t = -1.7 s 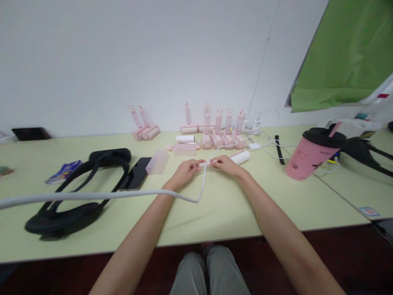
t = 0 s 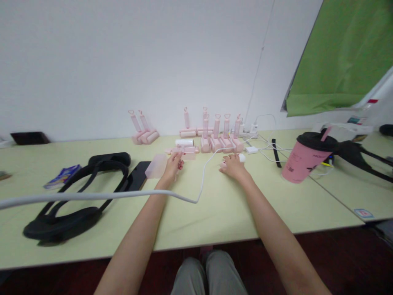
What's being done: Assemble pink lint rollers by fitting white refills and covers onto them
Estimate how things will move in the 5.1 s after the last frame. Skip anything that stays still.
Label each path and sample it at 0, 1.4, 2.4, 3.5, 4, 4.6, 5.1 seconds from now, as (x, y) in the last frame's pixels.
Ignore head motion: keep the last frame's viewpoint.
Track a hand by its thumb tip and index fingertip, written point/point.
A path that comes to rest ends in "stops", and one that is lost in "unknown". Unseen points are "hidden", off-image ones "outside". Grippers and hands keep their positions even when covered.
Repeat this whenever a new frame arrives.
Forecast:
pink lint roller handle: (179, 164) (194, 165) (195, 170) (199, 169) (198, 174) (197, 169) (189, 180)
pink roller head with white refill: (234, 161) (210, 157) (210, 164) (212, 159) (210, 167) (210, 161) (208, 167)
left hand: (183, 152)/(185, 155) (198, 162)/(199, 169) (202, 169)/(197, 176) (206, 170)/(202, 172) (205, 175)/(199, 175) (203, 169)/(201, 163) (166, 162)/(157, 156)
right hand: (220, 171)/(223, 158) (209, 157)/(208, 154) (207, 165)/(208, 157) (209, 161)/(210, 153) (207, 168)/(208, 161) (207, 163)/(208, 157) (206, 168)/(205, 159)

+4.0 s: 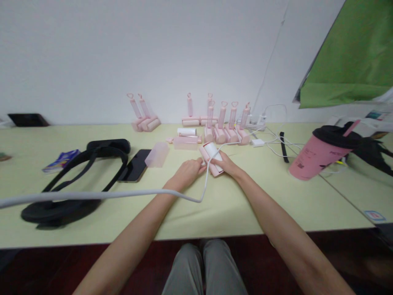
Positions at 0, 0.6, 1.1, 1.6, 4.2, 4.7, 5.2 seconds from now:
pink lint roller handle: (200, 166) (199, 160) (190, 172) (201, 163) hidden hidden (206, 117)
pink heart-shaped handle cap: hidden hidden (175, 182) (194, 181) hidden hidden (206, 104)
pink roller head with white refill: (212, 159) (214, 153) (211, 159) (210, 141) (199, 148) (213, 147) (196, 134)
translucent pink roller cover: (157, 154) (157, 154) (159, 148) (178, 140) (196, 145) (212, 146) (195, 134)
left hand: (207, 167)/(201, 167) (205, 161)/(203, 154) (166, 151)/(156, 145) (177, 137)/(180, 137) unknown
right hand: (209, 160)/(210, 153) (209, 154)/(210, 148) (208, 160)/(207, 150) (220, 146)/(221, 142) (201, 152)/(209, 142) (214, 152)/(218, 143) (188, 140)/(194, 124)

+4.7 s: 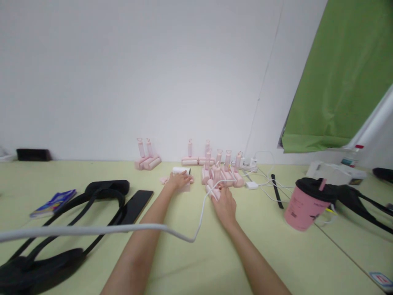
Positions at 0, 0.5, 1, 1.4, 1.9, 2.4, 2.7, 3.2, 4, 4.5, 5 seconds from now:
pink lint roller handle: hidden (207, 161) (200, 160) stops
pink heart-shaped handle cap: hidden (208, 151) (200, 150) stops
pink roller head with white refill: (214, 190) (199, 177) stops
translucent pink roller cover: (213, 189) (198, 177) stops
translucent pink roller cover: (183, 185) (183, 185) (183, 185) (164, 193) (225, 202) (240, 197) (234, 193) (239, 196) stops
white lint roller refill: (181, 170) (181, 170) (181, 170) (181, 170) (181, 170) (181, 170) (181, 170) (181, 170) (176, 171) (178, 168) (198, 191)
pink roller frame: (196, 185) (196, 185) (196, 185) (186, 186) (172, 188) (179, 197) (181, 193) stops
round pink end cap: hidden hidden hidden hidden hidden hidden hidden hidden (159, 183) (162, 182) (174, 189)
left hand: (190, 181)/(191, 179) (178, 182)/(177, 182) (160, 170)/(160, 169) (161, 178)/(163, 177) (169, 193)/(170, 188) (178, 196)/(177, 195) (160, 180)/(161, 178) (159, 186)/(158, 181) (154, 183)/(155, 182) (159, 186)/(161, 181) (168, 172)/(164, 178)
right hand: (215, 196)/(219, 187) (191, 182)/(197, 168) (191, 173)/(201, 164) (168, 198)/(166, 185) (226, 196)/(223, 200) (244, 191)/(244, 192) (226, 205)/(224, 202) (189, 204)/(184, 199) (180, 172)/(179, 167) (178, 176)/(180, 165) (197, 199)/(197, 187)

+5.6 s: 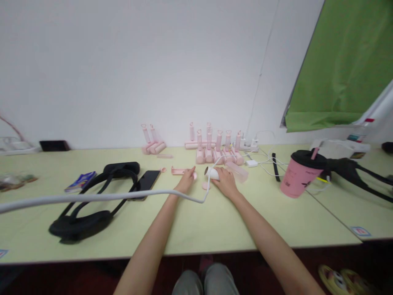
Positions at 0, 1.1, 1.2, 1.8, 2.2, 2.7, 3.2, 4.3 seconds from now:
white lint roller refill: (212, 174) (209, 174) (210, 174) (214, 174) (212, 175) (185, 160) (202, 166) (203, 171)
round pink end cap: (195, 175) (201, 169) (202, 169) (210, 170) (208, 171) (173, 163) (189, 168) (192, 174)
round pink end cap: (206, 186) (206, 186) (206, 186) (206, 186) (207, 186) (209, 187) (218, 166) (216, 170)
left hand: (195, 175)/(198, 169) (201, 170)/(202, 166) (202, 170)/(202, 166) (212, 178)/(212, 168) (214, 181)/(212, 167) (185, 163)/(179, 159) (197, 169)/(198, 163) (201, 174)/(198, 169)
right hand: (214, 180)/(214, 169) (209, 181)/(210, 169) (210, 181)/(211, 169) (209, 181)/(209, 169) (210, 186)/(211, 167) (207, 190)/(206, 182) (220, 163)/(216, 173) (213, 170)/(211, 165)

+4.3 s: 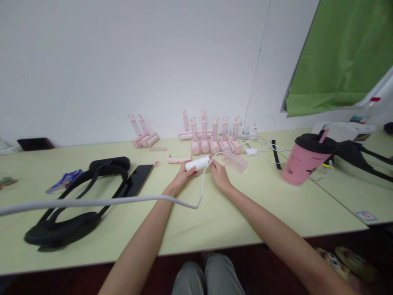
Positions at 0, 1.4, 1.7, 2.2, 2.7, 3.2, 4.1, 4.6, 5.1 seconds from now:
white lint roller refill: (198, 164) (206, 176) (203, 174) (202, 171) (203, 175) (203, 173) (206, 167) (196, 166) (195, 167)
round pink end cap: (186, 167) hidden hidden hidden hidden hidden (218, 168) (204, 168) (203, 170)
round pink end cap: (211, 161) (197, 174) (193, 172) (188, 169) (190, 175) (190, 171) (194, 165) (187, 163) (184, 163)
left hand: (196, 167)/(192, 162) (199, 165)/(203, 169) (181, 157)/(195, 160) (180, 154)/(190, 156) (184, 159)/(195, 155) (182, 156)/(193, 148) (197, 161)/(200, 158) (189, 158)/(186, 163) (189, 160)/(187, 164)
right hand: (208, 162)/(206, 157) (207, 167)/(204, 169) (204, 168)/(201, 168) (206, 164)/(203, 164) (203, 169)/(202, 170) (204, 166)/(201, 168) (212, 159)/(210, 162) (204, 169)/(200, 161) (201, 170)/(199, 163)

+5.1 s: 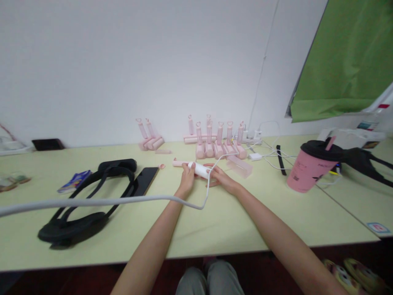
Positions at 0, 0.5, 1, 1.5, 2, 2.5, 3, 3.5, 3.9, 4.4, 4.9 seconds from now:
white lint roller refill: (200, 170) (210, 171) (215, 173) (212, 173) (210, 174) (214, 169) (214, 168) (211, 168) (207, 167) (206, 166) (210, 164)
pink roller frame: (181, 163) (181, 163) (188, 170) (195, 174) (198, 174) (205, 172) (207, 171) (211, 174) (210, 172) (210, 172) (217, 169)
round pink end cap: (190, 166) (202, 164) hidden hidden hidden (205, 169) (205, 168) (200, 168) (195, 168) (194, 168) hidden
left hand: (195, 163)/(192, 167) (195, 164)/(198, 159) (186, 169)/(188, 164) (193, 172)/(192, 169) (203, 173)/(205, 171) (207, 175)/(207, 166) (206, 173)/(208, 166) (206, 173)/(204, 162) (202, 170)/(200, 164) (202, 172)/(199, 166) (212, 171)/(211, 155)
right hand: (207, 173)/(205, 166) (209, 179)/(208, 162) (214, 177)/(210, 165) (210, 177)/(203, 167) (210, 179)/(206, 167) (214, 176)/(211, 164) (215, 172)/(211, 161) (214, 177)/(215, 158) (216, 169)/(218, 161) (214, 171)/(215, 158) (214, 170)/(212, 157)

